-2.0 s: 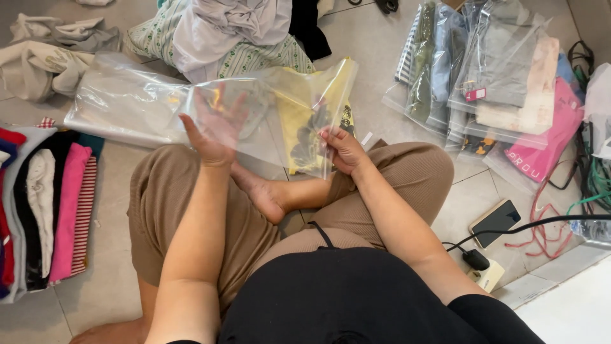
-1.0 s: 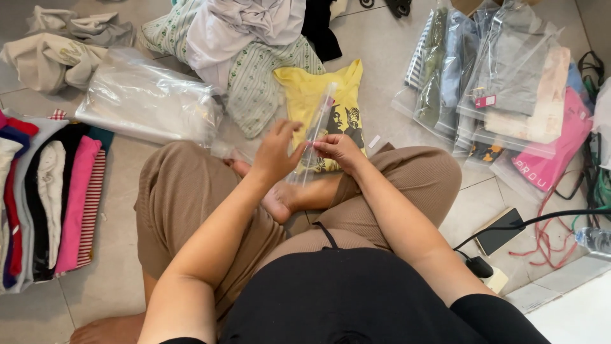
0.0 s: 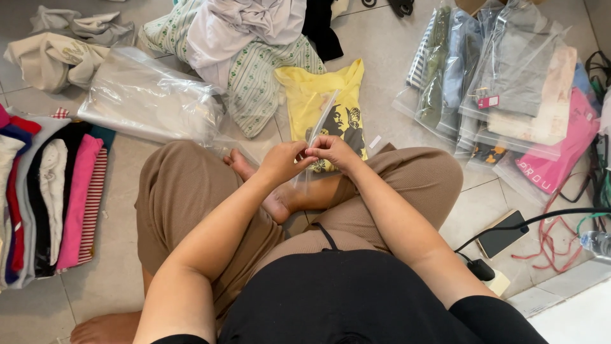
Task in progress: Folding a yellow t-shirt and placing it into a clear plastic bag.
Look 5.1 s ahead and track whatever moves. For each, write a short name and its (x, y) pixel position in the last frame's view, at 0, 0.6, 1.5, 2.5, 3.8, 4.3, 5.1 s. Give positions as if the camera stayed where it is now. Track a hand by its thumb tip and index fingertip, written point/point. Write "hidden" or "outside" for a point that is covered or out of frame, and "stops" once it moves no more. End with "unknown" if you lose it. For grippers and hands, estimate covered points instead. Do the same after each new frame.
clear plastic zip bag: (275, 136) (273, 137) (270, 138) (289, 144) (291, 135) (295, 135) (291, 127)
left hand: (312, 160)/(304, 156) (302, 164)/(295, 158) (299, 157)/(291, 160) (301, 159)/(297, 158) (267, 136)/(262, 136) (270, 147)/(261, 147) (266, 138)/(259, 140)
right hand: (304, 152)/(309, 151) (303, 155)/(302, 161) (305, 155)/(308, 163) (332, 128)/(345, 103) (327, 131)/(331, 129) (343, 129)/(339, 125) (337, 122)/(359, 110)

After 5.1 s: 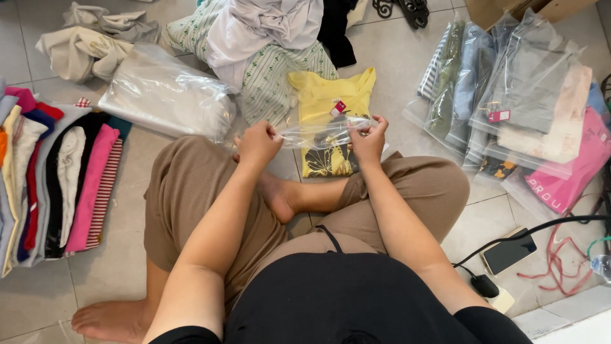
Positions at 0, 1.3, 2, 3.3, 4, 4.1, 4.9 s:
clear plastic zip bag: (305, 129) (315, 146) (318, 119) (282, 127) (285, 135) stops
left hand: (280, 138)/(273, 140) (323, 163)/(318, 152) (268, 115)/(277, 103) (318, 186)/(301, 161) (299, 187)/(296, 179) (294, 185)/(290, 178) (325, 164)/(317, 149)
right hand: (351, 127)/(374, 117) (323, 155)/(325, 157) (319, 157)/(317, 158) (304, 176)/(305, 175) (345, 145)/(354, 129) (344, 145)/(352, 126) (340, 134)/(341, 127)

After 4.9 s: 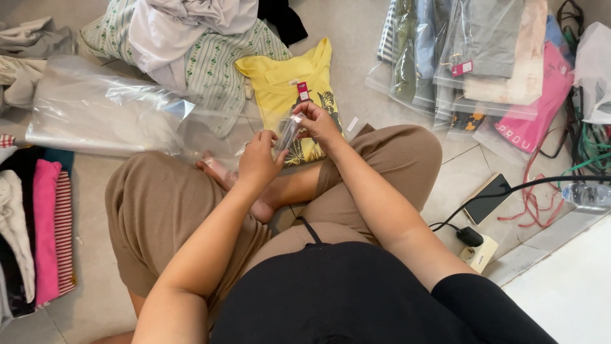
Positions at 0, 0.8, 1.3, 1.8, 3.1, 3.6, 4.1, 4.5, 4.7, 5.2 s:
yellow printed t-shirt: (292, 100) (292, 100) (292, 100) (292, 100) (311, 103) (303, 106) stops
clear plastic zip bag: (239, 136) (217, 135) (219, 132) (207, 124) (209, 131) (206, 88) (226, 114) (234, 115) (239, 116) (245, 93)
left hand: (286, 155)/(274, 141) (247, 133)/(242, 126) (243, 129)/(239, 119) (212, 118)/(219, 109) (223, 112)/(213, 108) (236, 108)/(212, 92) (254, 150)/(254, 144) (261, 164)/(250, 158) (285, 172)/(268, 158) (231, 131)/(266, 136)
right hand: (295, 119)/(294, 112) (344, 112)/(338, 107) (339, 101)/(345, 101) (310, 117)/(322, 106) (338, 109)/(358, 91) (321, 133)/(337, 120) (324, 106)/(346, 87) (276, 126)/(286, 124) (280, 135)/(296, 115) (271, 139)/(272, 114)

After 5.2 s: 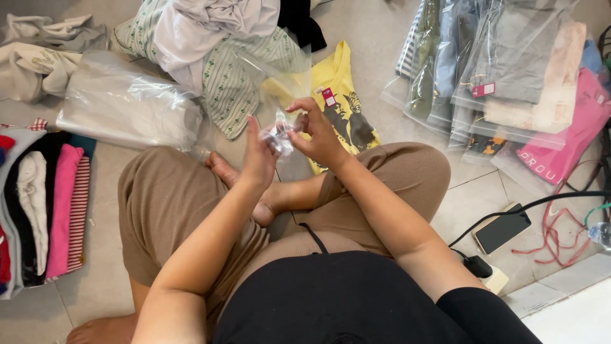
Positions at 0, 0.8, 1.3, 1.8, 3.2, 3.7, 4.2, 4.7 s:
yellow printed t-shirt: (323, 106) (323, 106) (323, 106) (321, 99) (303, 105) (315, 98) (335, 113) (307, 172)
clear plastic zip bag: (267, 86) (192, 65) (151, 78) (169, 85) (169, 85) (165, 92) (256, 111) (288, 122)
left hand: (251, 122)/(284, 130) (230, 118)/(232, 102) (211, 114)/(201, 102) (298, 127)/(281, 130) (296, 122)/(295, 100) (216, 129)/(218, 129) (302, 146)/(302, 144) (292, 145)/(291, 139)
right hand: (288, 133)/(292, 108) (301, 113)/(315, 84) (345, 91)/(363, 84) (345, 87)/(359, 90) (307, 109)/(311, 105) (326, 90)/(324, 79) (360, 119)/(351, 110) (328, 176)/(316, 171)

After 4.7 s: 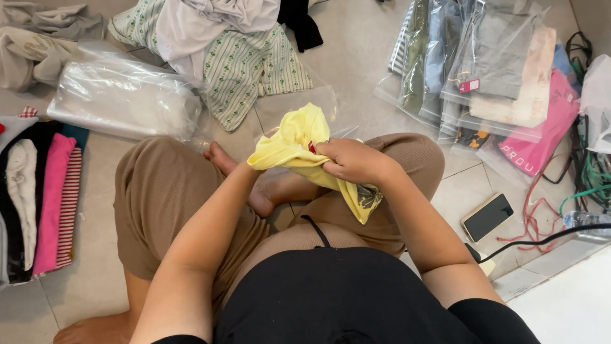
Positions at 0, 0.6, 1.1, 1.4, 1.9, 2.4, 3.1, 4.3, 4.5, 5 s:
yellow printed t-shirt: (310, 153) (338, 151) (433, 145) (414, 143) (339, 134) (342, 127) (341, 126) (351, 92) (388, 46) (346, 123)
clear plastic zip bag: (286, 115) (300, 106) (347, 47) (325, 85) (330, 80) (326, 78) (326, 87) (340, 53) (365, 32) (335, 61)
left hand: (290, 137)/(289, 131) (271, 97)/(270, 95) (350, 78)/(345, 71) (321, 125)/(320, 125) (321, 112)/(318, 111) (318, 89)/(317, 85) (303, 100)/(304, 99) (326, 66)/(325, 62) (391, 58)/(393, 58) (341, 111)/(340, 102)
right hand: (328, 163)/(316, 159) (362, 170)/(348, 162) (446, 160)/(443, 155) (412, 155)/(414, 155) (344, 140)/(340, 137) (353, 141)/(347, 138) (338, 138)/(338, 131) (345, 121)/(346, 101) (365, 97)/(376, 64) (332, 132)/(336, 125)

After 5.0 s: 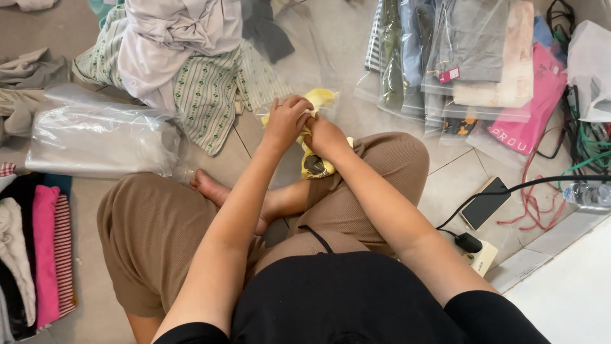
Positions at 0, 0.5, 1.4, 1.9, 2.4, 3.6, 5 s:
yellow printed t-shirt: (313, 129) (307, 122) (308, 117) (308, 92) (298, 92) (284, 82) (299, 91)
clear plastic zip bag: (296, 67) (286, 67) (294, 75) (304, 71) (294, 70) (288, 81) (299, 89)
left hand: (311, 116)/(307, 107) (283, 108)/(263, 93) (283, 122)/(259, 112) (333, 104)/(331, 102) (291, 120)/(287, 110) (292, 143)/(290, 152) (295, 152)/(291, 157)
right hand: (305, 137)/(309, 129) (308, 128)/(315, 126) (313, 129)/(316, 121) (310, 113)/(312, 104) (300, 104)/(298, 90) (278, 91)/(294, 74) (333, 105)/(336, 97)

